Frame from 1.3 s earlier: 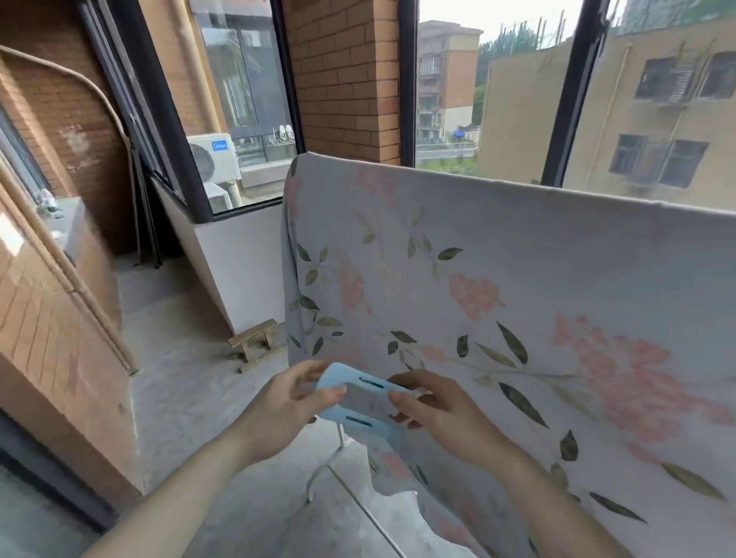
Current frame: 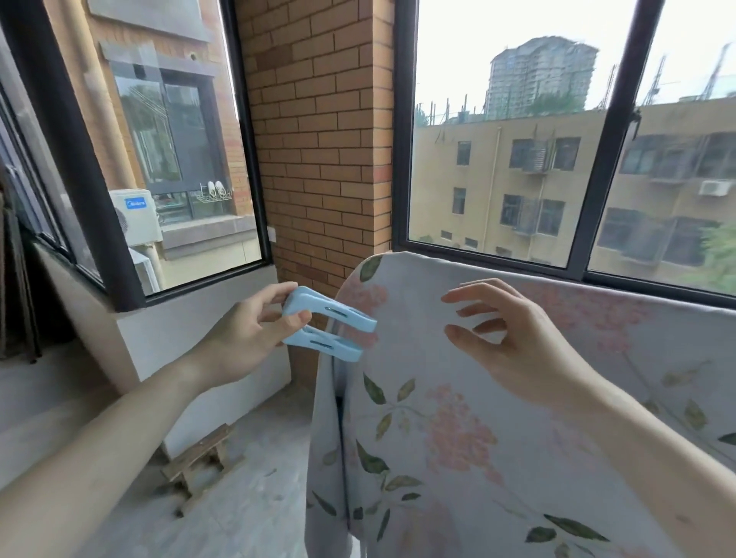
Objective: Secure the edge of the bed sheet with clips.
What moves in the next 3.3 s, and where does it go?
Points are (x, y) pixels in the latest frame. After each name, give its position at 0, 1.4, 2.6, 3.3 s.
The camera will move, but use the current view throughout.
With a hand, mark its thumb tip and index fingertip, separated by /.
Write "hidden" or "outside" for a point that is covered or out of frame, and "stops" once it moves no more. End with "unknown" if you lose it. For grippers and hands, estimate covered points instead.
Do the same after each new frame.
large light blue plastic clip: (325, 323) (292, 272) (324, 282) (326, 282)
left hand: (306, 310)/(301, 284) (276, 266)/(268, 240) (310, 271)/(277, 271) (314, 281)/(289, 279)
right hand: (450, 327)/(443, 302) (394, 258)/(419, 281) stops

